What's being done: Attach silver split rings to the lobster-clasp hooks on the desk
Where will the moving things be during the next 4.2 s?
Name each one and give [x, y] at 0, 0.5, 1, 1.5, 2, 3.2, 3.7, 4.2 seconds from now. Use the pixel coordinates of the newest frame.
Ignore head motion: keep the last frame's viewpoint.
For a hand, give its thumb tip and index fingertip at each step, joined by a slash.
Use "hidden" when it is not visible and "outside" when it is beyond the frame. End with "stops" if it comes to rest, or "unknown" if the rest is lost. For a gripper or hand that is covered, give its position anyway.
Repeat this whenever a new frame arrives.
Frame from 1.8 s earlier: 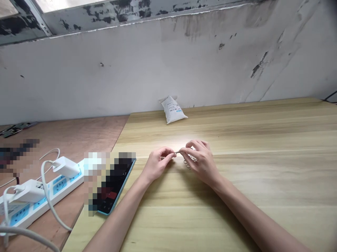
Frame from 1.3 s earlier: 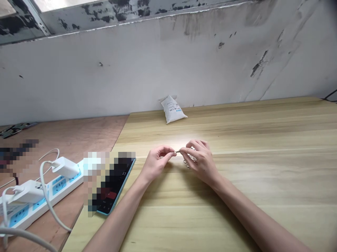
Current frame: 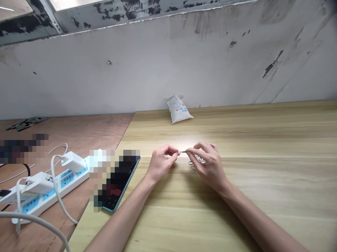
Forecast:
left hand: [178, 153]/[179, 154] [178, 155]/[181, 156] [178, 154]/[180, 155] [177, 154]/[180, 155] [179, 151]/[178, 151] [179, 156]/[182, 156] [181, 157]/[182, 160] [181, 157]/[182, 160]
right hand: [189, 151]/[186, 154] [189, 153]/[186, 156] [189, 153]/[186, 156] [189, 153]/[187, 156] [189, 153]/[185, 155] [190, 151]/[187, 153] [187, 155]/[184, 157] [186, 157]/[182, 158]

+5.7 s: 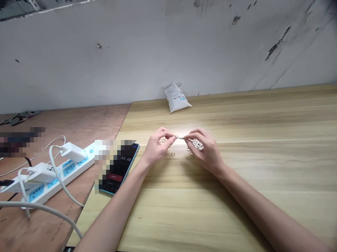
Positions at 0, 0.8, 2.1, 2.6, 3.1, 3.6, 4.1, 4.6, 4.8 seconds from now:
silver lobster-clasp hook: [189, 150] [189, 150] [186, 155] [186, 146] [171, 160] [154, 176] [169, 167] [180, 141] [179, 141]
silver split ring: [173, 154] [173, 154] [176, 148] [175, 147] [174, 144] [169, 137] [171, 139] [174, 141] [177, 142]
left hand: [177, 138]/[177, 142] [172, 151]/[173, 147] [175, 148]/[180, 149] [176, 147]/[173, 149] [175, 146]/[177, 147] [168, 138]/[170, 136] [170, 141]/[172, 141] [174, 142]/[174, 143] [176, 143]/[178, 143]
right hand: [186, 140]/[183, 142] [185, 140]/[182, 141] [191, 156]/[193, 158] [189, 149]/[188, 148] [187, 143]/[186, 146] [160, 173]/[157, 172] [175, 164]/[175, 170] [184, 141]/[181, 146] [182, 141]/[177, 142]

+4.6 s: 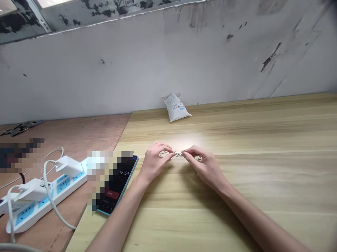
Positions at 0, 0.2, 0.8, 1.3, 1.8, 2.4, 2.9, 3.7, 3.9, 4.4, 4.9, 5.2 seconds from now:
silver lobster-clasp hook: [197, 173] [197, 173] [197, 173] hidden hidden hidden [197, 169] [208, 197] stops
silver split ring: hidden hidden hidden hidden hidden [168, 151] [169, 156] [172, 154] [177, 157] [177, 157] [170, 151] [170, 151]
left hand: [175, 154]/[174, 155] [176, 155]/[179, 155] [177, 155]/[178, 156] [177, 155]/[179, 156] [178, 155]/[179, 153] [170, 158]/[171, 153] [169, 157]/[169, 159] [172, 154]/[172, 155] [178, 157]/[177, 159] [178, 158]/[178, 160] [170, 150]/[168, 153] [171, 150]/[169, 154]
right hand: [185, 153]/[182, 158] [183, 153]/[178, 154] [185, 151]/[182, 146] [182, 156]/[177, 157] [181, 157]/[176, 160] [183, 158]/[182, 160] [202, 173]/[197, 176] [189, 165]/[186, 166] [181, 161]/[178, 163] [182, 157]/[180, 162] [180, 164]/[175, 161] [209, 193]/[200, 190]

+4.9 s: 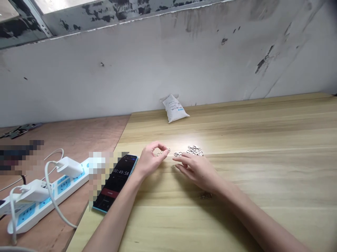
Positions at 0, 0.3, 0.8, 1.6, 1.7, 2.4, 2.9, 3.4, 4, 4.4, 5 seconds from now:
silver lobster-clasp hook: [206, 195] [206, 195] [194, 177] [179, 155] [179, 155] [181, 156] [180, 156] [181, 154] [181, 157] hidden hidden
silver split ring: [168, 150] [169, 150] [172, 152] [177, 155] [176, 156] [179, 156] [179, 157] [178, 154] [178, 157] hidden hidden
silver split ring: hidden [165, 166] [165, 166] hidden hidden hidden hidden hidden hidden [164, 166] [179, 167]
left hand: [168, 150]/[167, 153] [169, 150]/[168, 154] [171, 152]/[172, 155] [178, 156]/[177, 158] [178, 157]/[177, 159] [180, 156]/[178, 158] [180, 157]/[179, 157] [175, 152]/[175, 154] [168, 154]/[169, 152] [165, 166]/[164, 166] [173, 167]/[171, 166]
right hand: [178, 163]/[174, 160] [207, 191]/[198, 188] [215, 190]/[209, 196] [183, 156]/[185, 160] [184, 156]/[186, 159] [183, 158]/[183, 161] [184, 158]/[183, 162] [184, 153]/[185, 160] [185, 156]/[183, 161] [203, 160]/[203, 164] [205, 170]/[203, 173]

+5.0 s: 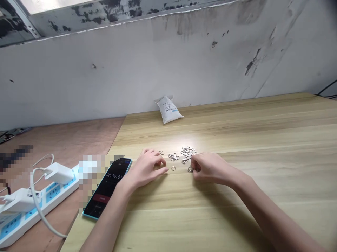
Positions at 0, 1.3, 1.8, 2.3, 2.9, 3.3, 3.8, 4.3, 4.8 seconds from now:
silver lobster-clasp hook: [191, 169] [176, 159] [175, 158] [175, 158] [174, 160] [175, 158] [174, 159] [173, 161] hidden
silver split ring: [173, 169] [173, 159] [173, 159] [173, 158] [172, 162] [172, 160] [172, 158] [172, 161] hidden
left hand: [168, 169]/[166, 168] [174, 160]/[173, 156] [174, 159]/[173, 160] [174, 159]/[175, 161] [174, 161]/[173, 162] [173, 161]/[171, 163] [173, 158]/[172, 159] [171, 160]/[171, 162] [164, 161]/[164, 149]
right hand: [199, 171]/[197, 173] [177, 159]/[173, 159] [176, 157]/[175, 158] [175, 160]/[175, 160] [174, 161]/[171, 161] [176, 157]/[174, 159] [175, 160]/[170, 161] [175, 162]/[172, 164] [178, 163]/[176, 162]

